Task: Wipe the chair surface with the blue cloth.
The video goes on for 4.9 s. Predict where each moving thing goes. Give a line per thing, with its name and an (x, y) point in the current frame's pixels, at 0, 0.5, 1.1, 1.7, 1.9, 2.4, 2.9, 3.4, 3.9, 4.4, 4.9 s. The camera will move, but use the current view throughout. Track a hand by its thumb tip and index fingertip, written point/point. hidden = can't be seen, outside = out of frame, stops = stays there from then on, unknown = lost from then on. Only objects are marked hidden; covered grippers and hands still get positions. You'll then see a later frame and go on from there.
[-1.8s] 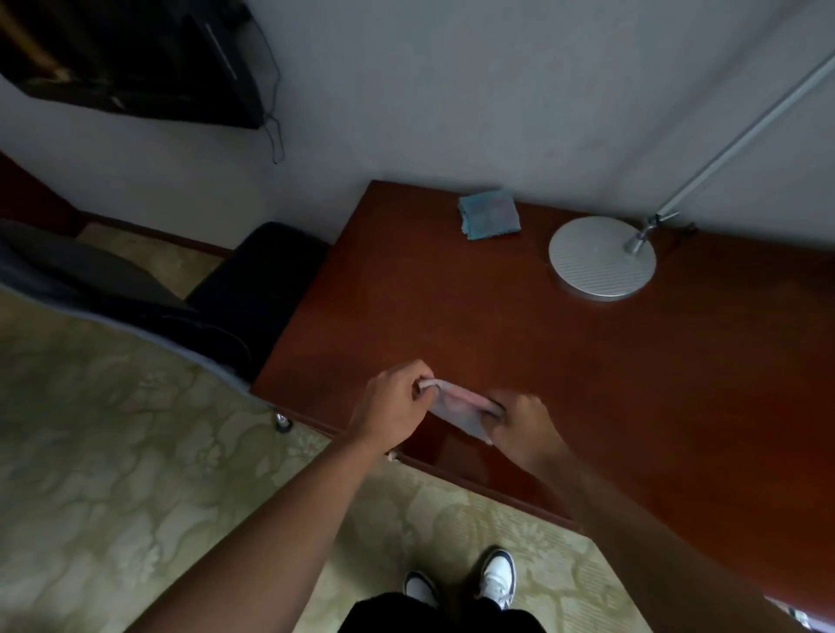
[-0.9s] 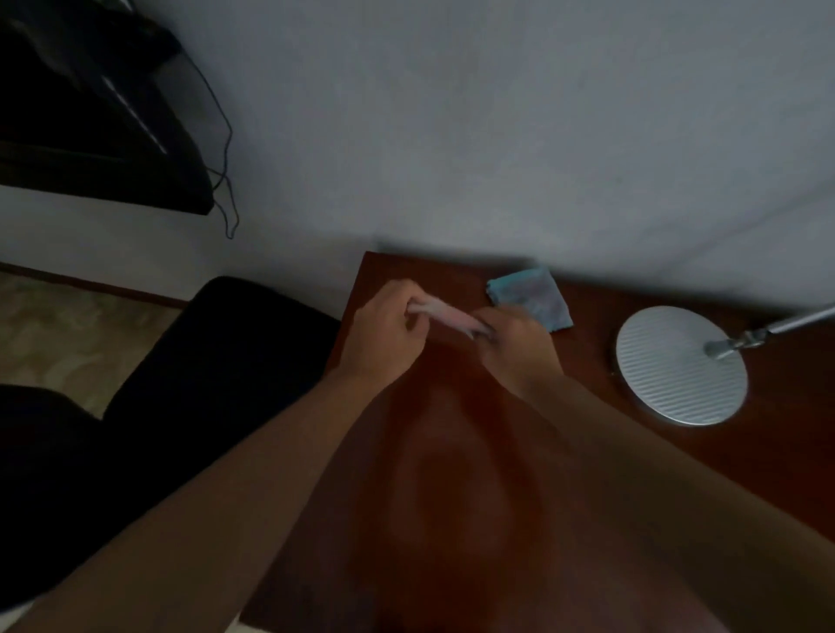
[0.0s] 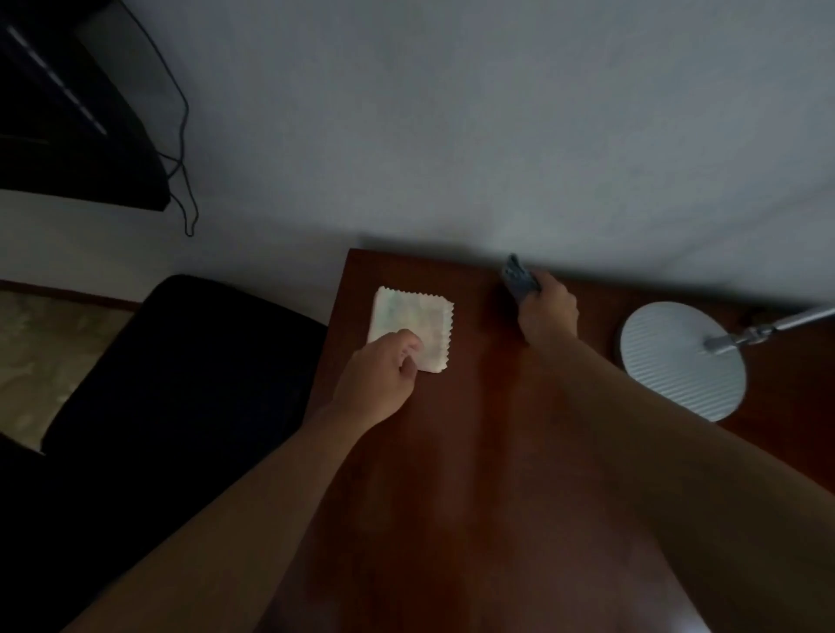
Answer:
blue cloth: (519, 279) (379, 484) outside outside outside outside outside outside outside outside outside
left hand: (410, 354)/(421, 344) (332, 465)/(320, 433) outside outside outside outside outside outside outside outside outside
right hand: (533, 297)/(528, 276) (392, 473)/(362, 463) unknown

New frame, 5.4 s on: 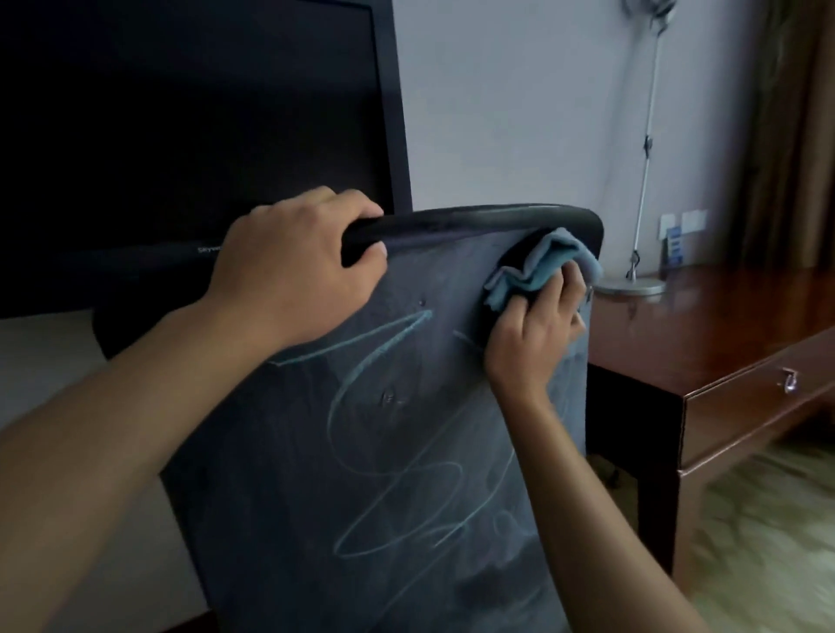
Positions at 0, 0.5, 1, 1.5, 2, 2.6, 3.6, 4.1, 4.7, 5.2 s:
blue cloth: (541, 269) (551, 252) (519, 259) (367, 308) (242, 408) (204, 385) (198, 518) (191, 521) (201, 508) (275, 347)
left hand: (387, 239)/(385, 213) (377, 237)/(373, 217) (367, 239)/(366, 221) (241, 241)/(244, 242) (192, 246)/(222, 232) (78, 283)/(99, 281) (87, 428)/(147, 422) (108, 520)/(160, 517) (133, 539)/(168, 531) (198, 485)/(151, 431)
right hand: (520, 300)/(546, 258) (537, 269)/(575, 229) (489, 261)/(541, 233) (329, 336)/(355, 272) (228, 444)/(211, 388) (201, 418)/(164, 365) (205, 560)/(149, 511) (191, 579)/(143, 526) (206, 550)/(166, 503) (269, 384)/(248, 331)

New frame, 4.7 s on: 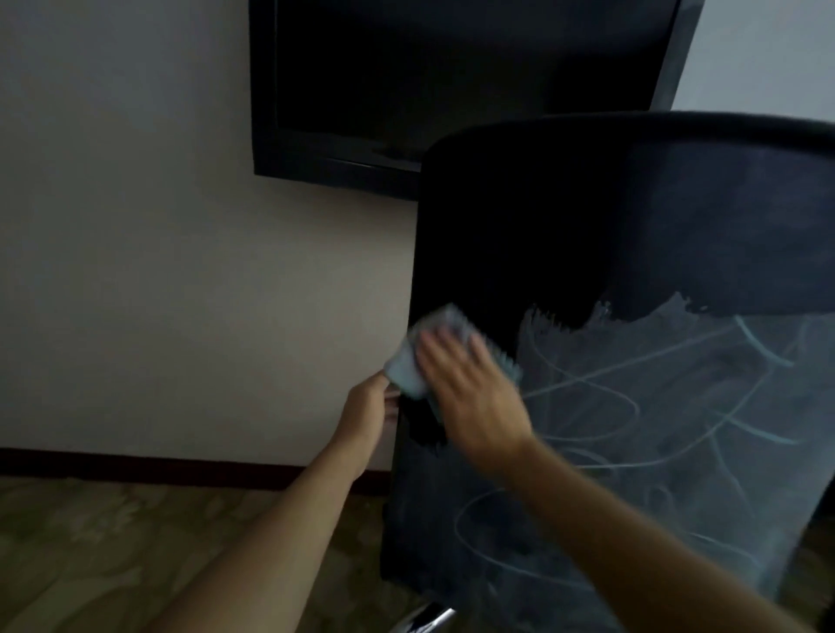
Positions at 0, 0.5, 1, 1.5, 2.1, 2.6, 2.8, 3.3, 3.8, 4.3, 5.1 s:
blue cloth: (446, 360) (587, 235) (533, 476) (627, 391) (732, 362) outside (774, 449) outside outside (758, 526) (742, 509)
left hand: (393, 363)/(414, 370) (480, 333)/(462, 276) (493, 407)/(528, 362) (573, 373)/(615, 333) (680, 345)/(740, 298) (742, 336)/(791, 290) (768, 346)/(819, 302) (751, 347)/(797, 305) (755, 353)/(794, 319) (718, 420)/(749, 393) (606, 417)/(652, 389)
right hand: (440, 395)/(426, 345) (567, 268)/(569, 213) (531, 503)/(508, 460) (601, 419)/(596, 370) (703, 390)/(699, 342) outside (741, 452)/(787, 421) outside outside (745, 530)/(779, 524) (721, 506)/(765, 505)

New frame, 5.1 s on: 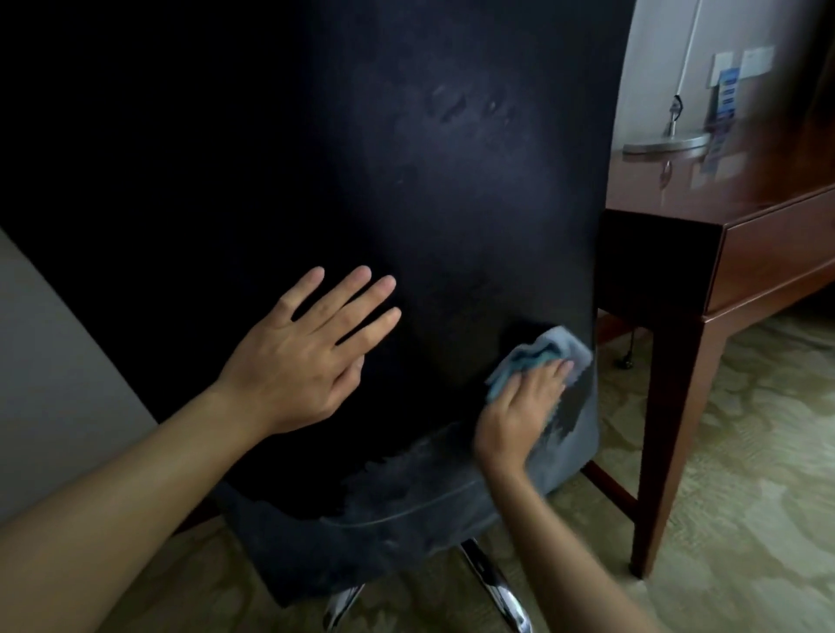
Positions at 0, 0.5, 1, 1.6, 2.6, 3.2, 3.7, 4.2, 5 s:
blue cloth: (539, 364) (533, 366) (345, 326) (258, 337) (262, 545) (271, 560) (376, 537) (391, 552) (466, 447)
left hand: (359, 342)/(389, 293) (324, 351)/(353, 302) (230, 471)/(244, 411) (193, 472)/(169, 438) (196, 550)/(242, 527) (222, 597)/(283, 552) (284, 582)/(328, 542) (307, 569)/(345, 529) (373, 556)/(417, 517)
right hand: (520, 370)/(558, 350) (508, 380)/(541, 349) (337, 351)/(329, 303) (252, 361)/(230, 313) (281, 567)/(222, 552) (280, 590)/(243, 564) (387, 551)/(354, 533) (408, 570)/(371, 555) (466, 465)/(443, 441)

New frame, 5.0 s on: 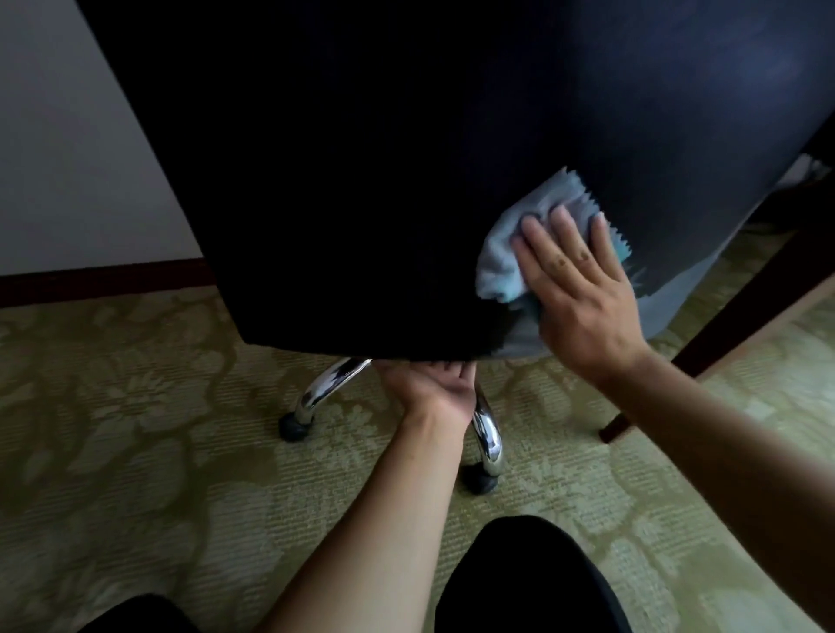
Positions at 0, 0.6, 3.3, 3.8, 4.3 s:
blue cloth: (548, 244) (552, 266) hidden hidden (689, 242)
left hand: (381, 345)/(435, 324) (394, 338)/(456, 322) (827, 224)/outside unknown
right hand: (535, 269)/(521, 227) (525, 281)/(567, 237) unknown

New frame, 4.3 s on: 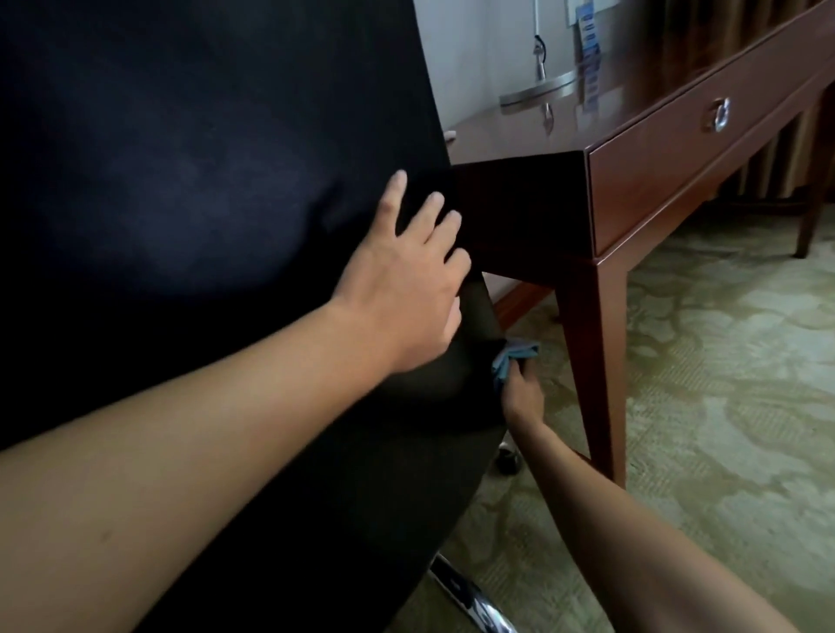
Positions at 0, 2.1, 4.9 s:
blue cloth: (514, 359) (210, 427) hidden
left hand: (462, 293)/(462, 235) (213, 560)/(200, 465) unknown
right hand: (510, 359)/(515, 350) (177, 504)/(173, 457) unknown

